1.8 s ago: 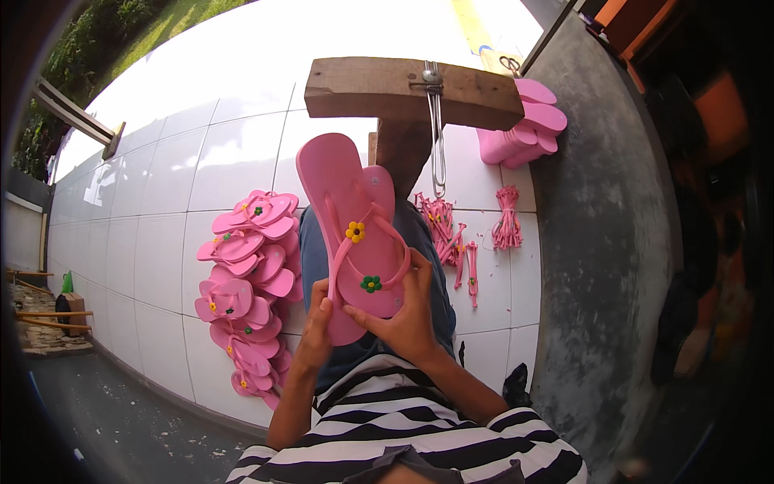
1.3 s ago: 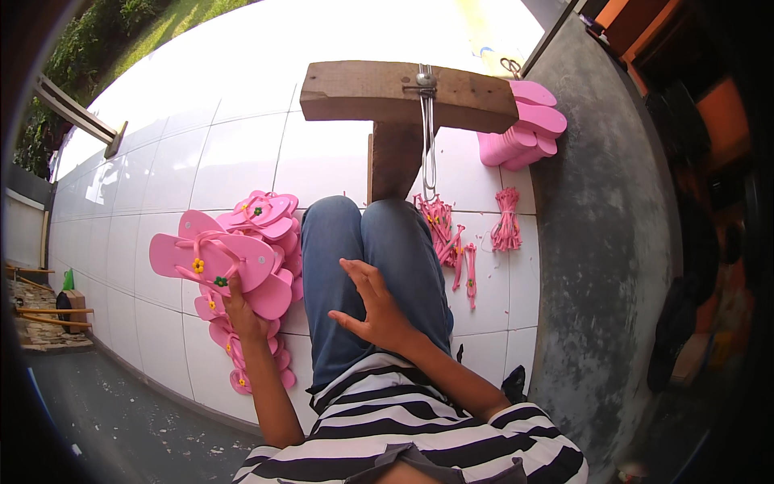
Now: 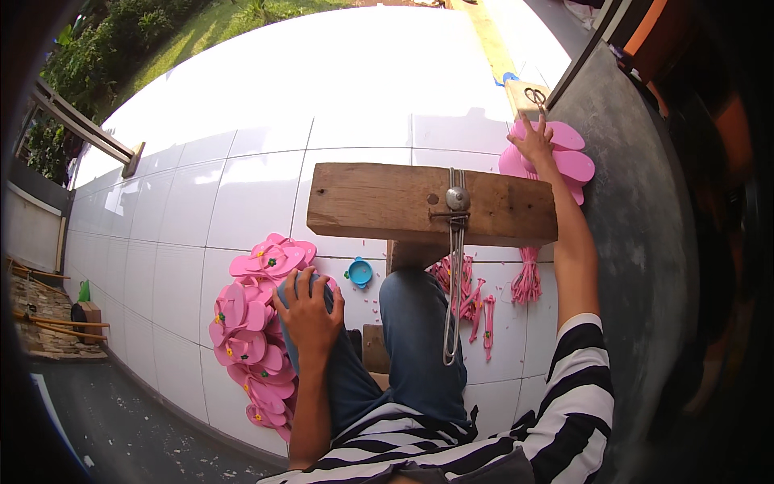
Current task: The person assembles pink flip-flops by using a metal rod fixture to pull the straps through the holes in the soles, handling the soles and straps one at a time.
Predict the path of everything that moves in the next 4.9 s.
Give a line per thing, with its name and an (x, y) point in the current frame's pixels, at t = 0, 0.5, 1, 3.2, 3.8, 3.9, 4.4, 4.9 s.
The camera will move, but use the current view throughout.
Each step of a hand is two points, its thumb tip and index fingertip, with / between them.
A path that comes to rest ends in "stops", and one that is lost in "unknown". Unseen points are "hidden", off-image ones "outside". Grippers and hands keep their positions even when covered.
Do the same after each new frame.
pink flip-flop sole: (522, 140) (518, 138) (587, 247) (436, 256) (439, 241) (433, 240) stops
pink flip-flop sole: hidden hidden hidden hidden (550, 186) (545, 184) (564, 194) (479, 341)
left hand: (334, 291)/(322, 280) (340, 291)/(330, 282) (368, 315)/(371, 296) (434, 219)/(403, 178) (423, 239)/(459, 187) (412, 240)/(445, 188) (424, 232)/(435, 155) (441, 390)/(429, 347)
right hand: (511, 138)/(523, 112) (521, 130)/(527, 121) (540, 301)/(556, 278) (460, 234)/(507, 226) (539, 177)/(538, 189) (535, 166)/(529, 176) (547, 238)/(549, 224) (459, 351)/(475, 325)

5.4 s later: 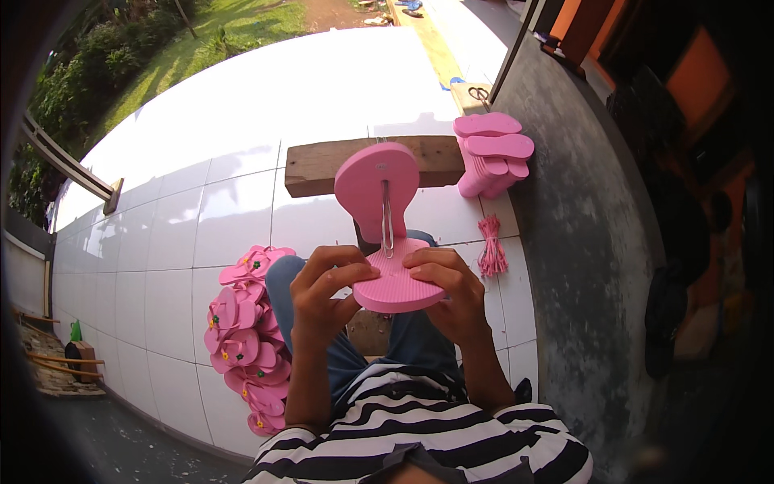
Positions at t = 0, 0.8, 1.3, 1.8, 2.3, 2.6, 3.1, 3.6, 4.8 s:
pink flip-flop sole: (398, 278) (400, 235) (391, 199) stops
pink strap with flowers: (462, 301) (462, 301) (462, 301) (462, 301) (462, 301) (464, 302) (499, 289) (387, 394) (415, 335)
pink strap with flowers: (458, 297) (458, 297) (458, 297) (458, 297) (458, 297) (461, 298) (495, 271) (363, 364) (398, 294)
left hand: (374, 279)/(371, 266) (381, 242)/(355, 226) (360, 183)/(327, 151) (378, 175)/(356, 144) (387, 181)/(367, 153) (395, 175)/(374, 144) (392, 167)/(369, 139) (436, 370)/(430, 342) (386, 290)/(386, 277)
right hand: (406, 288)/(416, 268) (400, 248)/(448, 190) (396, 214)/(423, 194) (401, 211)/(407, 205) (471, 293)/(484, 289) (461, 324)/(470, 319) (518, 278)/(511, 279) (427, 364)/(427, 365) (410, 254)/(405, 240)

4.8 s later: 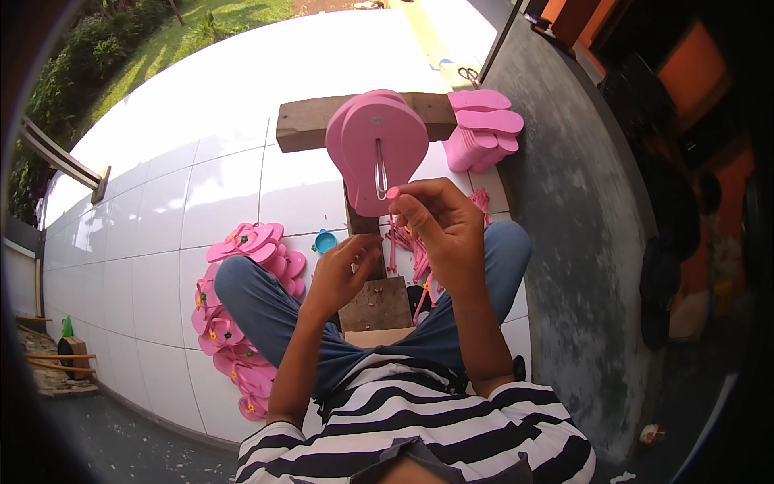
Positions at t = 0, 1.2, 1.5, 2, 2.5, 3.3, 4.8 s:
pink flip-flop sole: (381, 154) (377, 153) (386, 163) (380, 164) (383, 187) (381, 276) (409, 205)
pink strap with flowers: (417, 254) (422, 270) (404, 207) (415, 212) (412, 263) (407, 338) (419, 260)
left hand: (376, 254)/(376, 241) (365, 127)/(361, 110) (376, 156)/(365, 131) (365, 150)/(366, 127) (371, 176)/(365, 155) (374, 270)/(357, 246) (383, 214)/(367, 197)
right hand: (402, 204)/(397, 192) (390, 191)/(387, 188) (403, 180)/(401, 178) (375, 180)/(379, 130) (376, 202)/(382, 163) (391, 283)/(402, 271) (392, 219)/(426, 173)

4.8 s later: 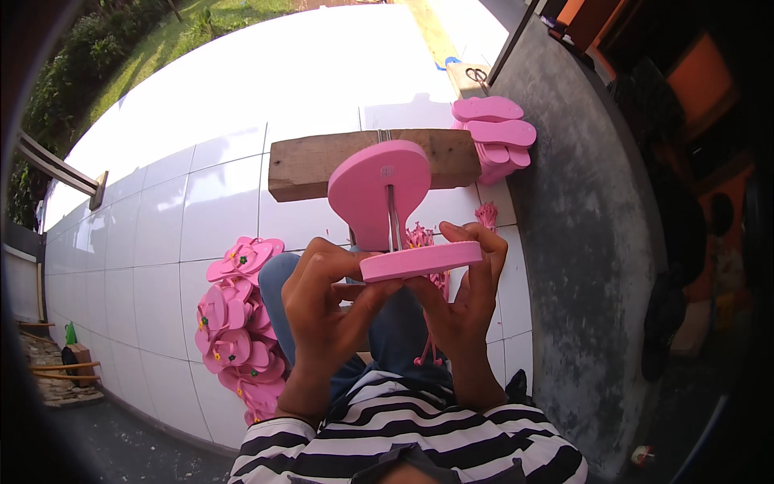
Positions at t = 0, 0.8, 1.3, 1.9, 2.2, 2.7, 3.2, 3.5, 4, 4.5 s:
pink flip-flop sole: (420, 263) (405, 175) (417, 175) (400, 177) (400, 177) (400, 177) (400, 180) stops
pink strap with flowers: (429, 327) (407, 300) (410, 292) (403, 295) (388, 274) (400, 305) (403, 301) (414, 294) (400, 252) (409, 278)
right hand: (401, 278)/(441, 231) (392, 218)/(429, 194) (398, 220)/(428, 192) (408, 306)/(406, 294) (446, 295)/(441, 287) (399, 314)/(389, 294) (398, 272)/(405, 257) (393, 272)/(398, 260) (394, 248)/(396, 233) (437, 233)/(453, 207)

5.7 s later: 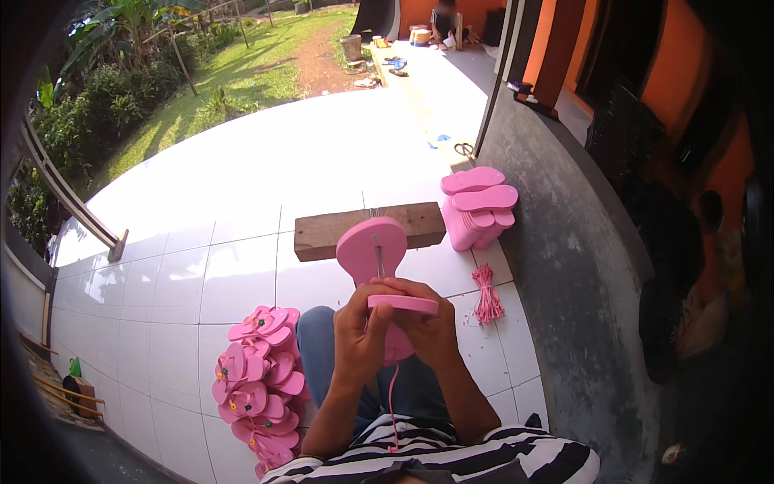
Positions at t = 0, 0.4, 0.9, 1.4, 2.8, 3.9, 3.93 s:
pink flip-flop sole: (399, 319) (402, 322) (385, 378) (378, 364) (368, 288) (369, 262) (369, 262)
pink strap with flowers: (393, 381) (391, 392) (386, 408) (396, 394) (362, 360) (398, 327) (396, 325)
left hand: (388, 303)/(394, 293) (397, 305)/(398, 297) (380, 344)/(377, 342) (369, 331)/(363, 323) (383, 290)/(346, 258) (416, 340)/(415, 332) (416, 339)/(415, 330)
right hand: (385, 312)/(382, 282) (390, 337)/(387, 303) (386, 373)/(403, 355) (382, 377)/(387, 373) (392, 308)/(401, 297) (423, 330)/(424, 316) (418, 328)/(421, 313)

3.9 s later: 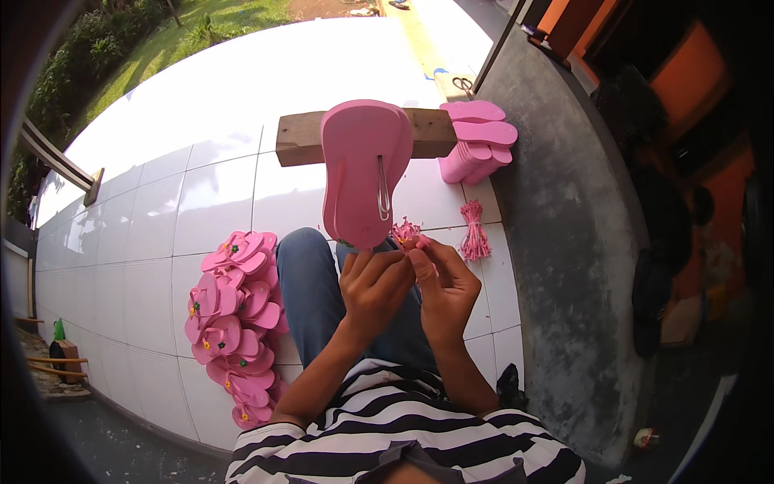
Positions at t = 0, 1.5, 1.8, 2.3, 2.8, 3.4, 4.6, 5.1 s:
pink flip-flop sole: (364, 172) (363, 182) (362, 182) (360, 181) (364, 188) (391, 325) (466, 284) hidden
pink strap with flowers: (389, 250) (379, 235) (378, 235) (380, 226) (388, 227) (412, 369) (472, 291) hidden
left hand: (410, 269)/(410, 258) (350, 150)/(333, 133) (352, 153)/(334, 134) (346, 151)/(330, 132) (358, 173)/(352, 157) (391, 340)/(366, 326) (330, 270)/(331, 269) (383, 308)/(379, 298)
right hand: (416, 255)/(419, 238) (383, 222)/(379, 230) (391, 220)/(384, 226) (390, 203)/(384, 212) (405, 195)/(401, 155) (414, 342)/(418, 300) (480, 308)/(476, 304) (489, 332)/(501, 334)

